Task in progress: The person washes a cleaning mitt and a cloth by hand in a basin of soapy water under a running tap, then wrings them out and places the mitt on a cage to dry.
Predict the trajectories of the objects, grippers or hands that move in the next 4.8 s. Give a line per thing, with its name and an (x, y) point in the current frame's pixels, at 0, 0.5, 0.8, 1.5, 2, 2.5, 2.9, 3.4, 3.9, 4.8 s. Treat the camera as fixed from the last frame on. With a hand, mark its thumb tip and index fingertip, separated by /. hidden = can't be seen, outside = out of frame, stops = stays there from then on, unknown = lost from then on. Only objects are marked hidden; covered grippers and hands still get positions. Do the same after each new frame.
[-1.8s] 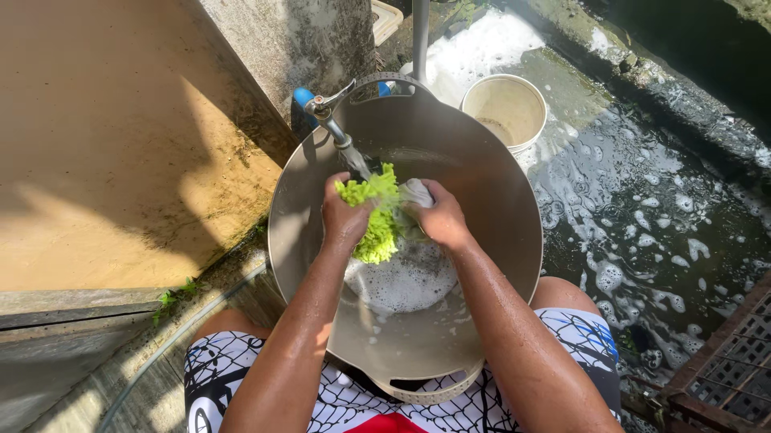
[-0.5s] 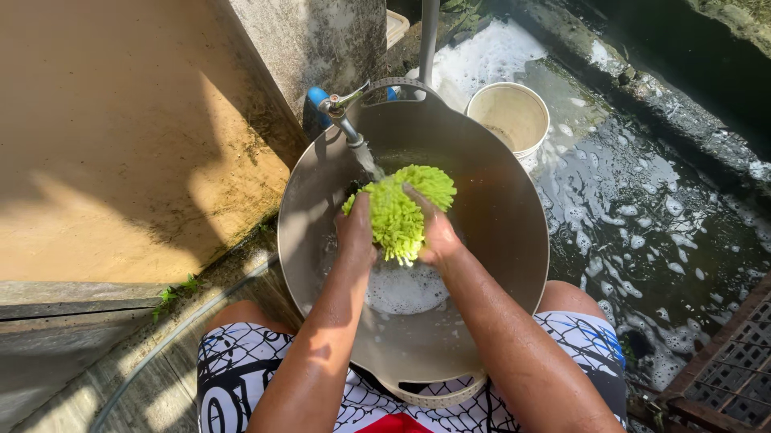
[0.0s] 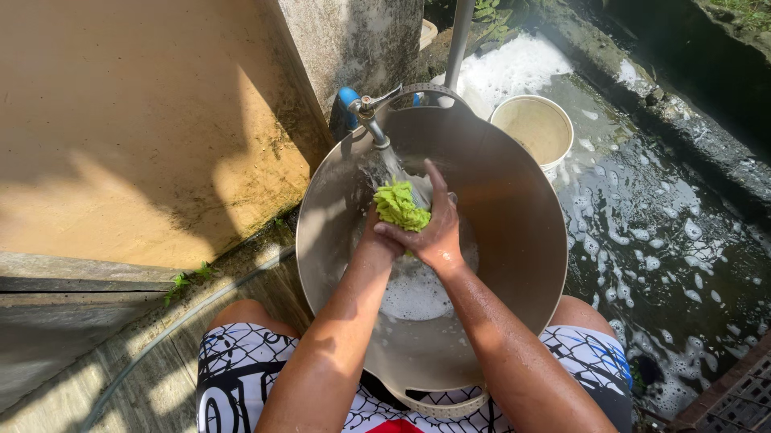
lime green chenille wash mitt: (401, 207) (375, 245) (375, 287) (381, 282) (410, 199) (404, 199) (440, 210) (445, 210) (440, 227) (349, 243)
white cloth rag: (420, 190) (400, 198) (379, 211) (322, 183) (335, 174) stops
left hand: (385, 183)/(410, 185) (365, 210)/(337, 212) (369, 261)/(349, 239) (372, 259)/(361, 239) (375, 165)/(381, 183) (386, 174)/(411, 181) (432, 200)/(423, 210) (397, 181)/(425, 191) (442, 206)/(436, 221) (348, 232)/(339, 219)
right hand: (381, 227)/(415, 181) (398, 195)/(398, 182) (382, 207)/(363, 179) (333, 188)/(327, 155) (418, 192)/(402, 192) (382, 214)/(414, 163) (447, 198)/(437, 196) (440, 205)/(462, 176) (460, 209)/(454, 211) (362, 191)/(361, 175)

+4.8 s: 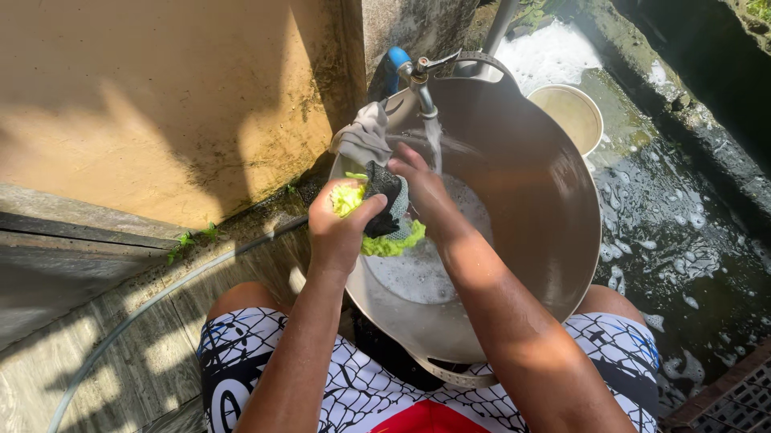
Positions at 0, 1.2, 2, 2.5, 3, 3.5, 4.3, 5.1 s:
lime green chenille wash mitt: (379, 212) (423, 229) (416, 252) (439, 233) (420, 247) (400, 233) (470, 366) hidden
white cloth rag: (364, 136) (434, 175) (435, 196) (438, 180) (425, 189) (383, 183) (437, 195) hidden
large beige plastic basin with handles: (465, 223) (465, 223) (465, 223) (465, 223) (465, 223) (465, 223) (532, 151) outside
left hand: (381, 200)/(371, 185) (440, 206)/(434, 189) (433, 216)/(423, 184) (443, 229)/(441, 183) (434, 229)/(405, 152) (399, 213)/(393, 181) (456, 290)/(416, 205) unknown
right hand: (396, 159)/(393, 142) (446, 163)/(433, 166) (432, 182)/(428, 181) (456, 162)/(431, 163) (418, 186)/(412, 185) (427, 194)/(415, 180) (488, 325)/(493, 318) outside

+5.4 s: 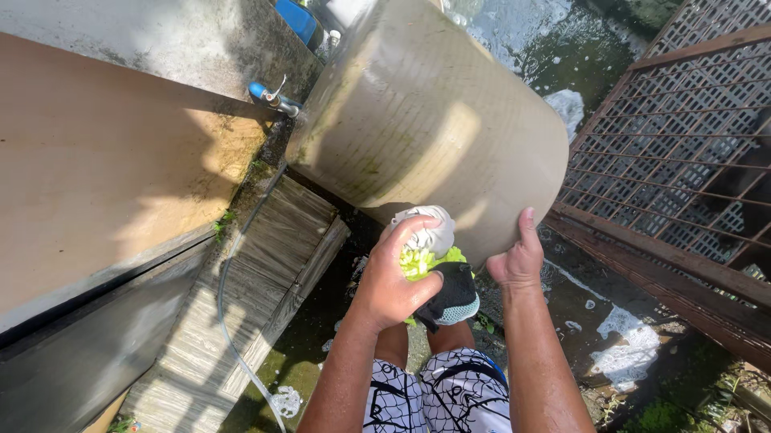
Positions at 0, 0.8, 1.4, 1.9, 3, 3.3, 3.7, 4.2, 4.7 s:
lime green chenille wash mitt: (441, 284) (504, 187) (386, 174) (350, 74) outside outside outside outside outside
white cloth rag: (425, 229) (481, 127) (368, 122) (336, 11) outside outside outside outside outside
large beige plastic basin with handles: (428, 132) (482, 39) (501, 122) outside outside outside outside outside outside
left hand: (433, 272)/(434, 220) (497, 183)/(495, 122) (384, 167)/(381, 117) (342, 65)/(344, 3) outside outside outside outside outside
right hand: (527, 209)/(504, 194) (625, 109)/(583, 84) (452, 98)/(462, 118) (382, 65)/(399, 71) outside outside outside outside outside

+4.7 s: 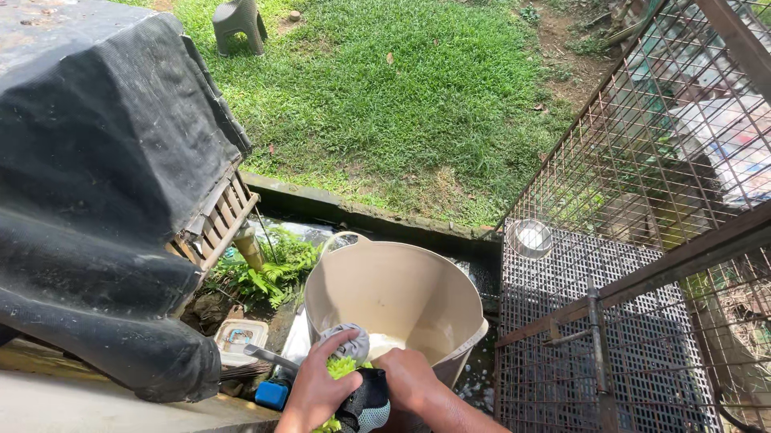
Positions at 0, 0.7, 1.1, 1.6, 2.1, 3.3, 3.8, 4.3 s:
lime green chenille wash mitt: (357, 393) outside outside outside outside outside outside outside
white cloth rag: (346, 343) outside outside outside outside outside outside outside
large beige plastic basin with handles: (394, 313) (388, 376) outside outside outside hidden hidden hidden
left hand: (353, 375)/(354, 333) outside/(346, 426) outside outside outside outside outside outside
right hand: (379, 387)/(380, 380) outside outside outside outside outside outside outside

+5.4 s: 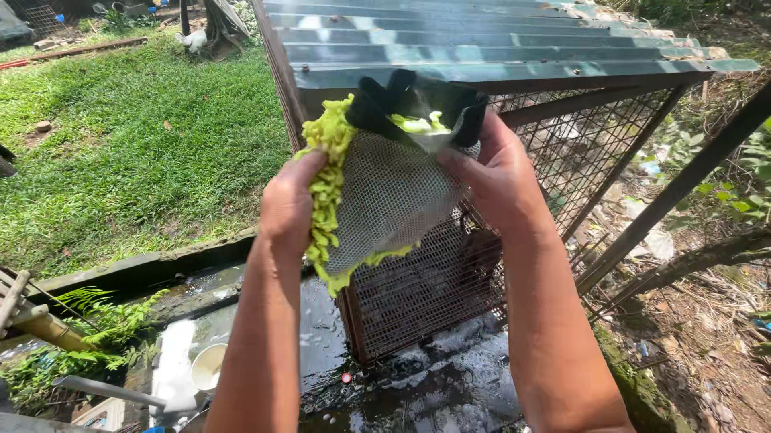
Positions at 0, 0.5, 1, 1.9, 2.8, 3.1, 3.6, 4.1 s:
lime green chenille wash mitt: (379, 180) (412, 225) (405, 165) (331, 70) hidden hidden hidden hidden
white cloth rag: hidden (331, 179) (340, 168) (279, 182) outside outside outside outside
left hand: (320, 154)/(338, 145) (394, 241)/(376, 196) (359, 214)/(376, 167) (290, 209)/(280, 182) outside outside outside outside
right hand: (444, 150)/(443, 106) (417, 178)/(421, 131) (405, 212)/(408, 148) (363, 206)/(364, 165) (277, 407)/outside outside outside outside

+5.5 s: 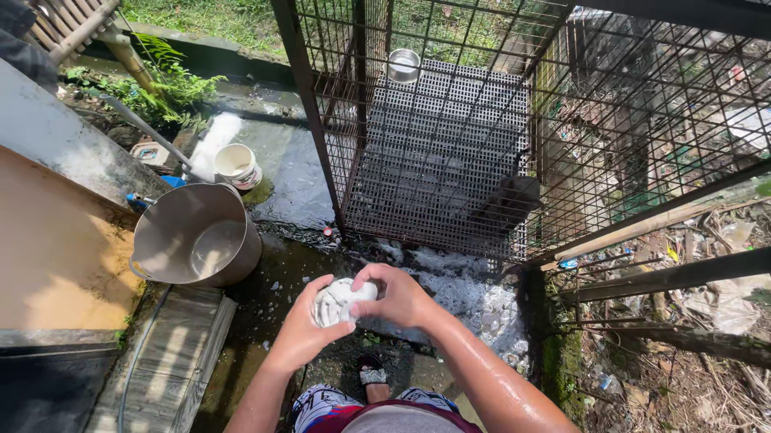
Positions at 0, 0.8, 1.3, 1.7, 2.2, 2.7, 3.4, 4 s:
white cloth rag: (341, 302) outside outside outside outside outside hidden hidden
left hand: (351, 326)/(331, 280) outside outside unknown
right hand: (355, 310)/(358, 290) outside/(231, 401) outside outside outside outside unknown

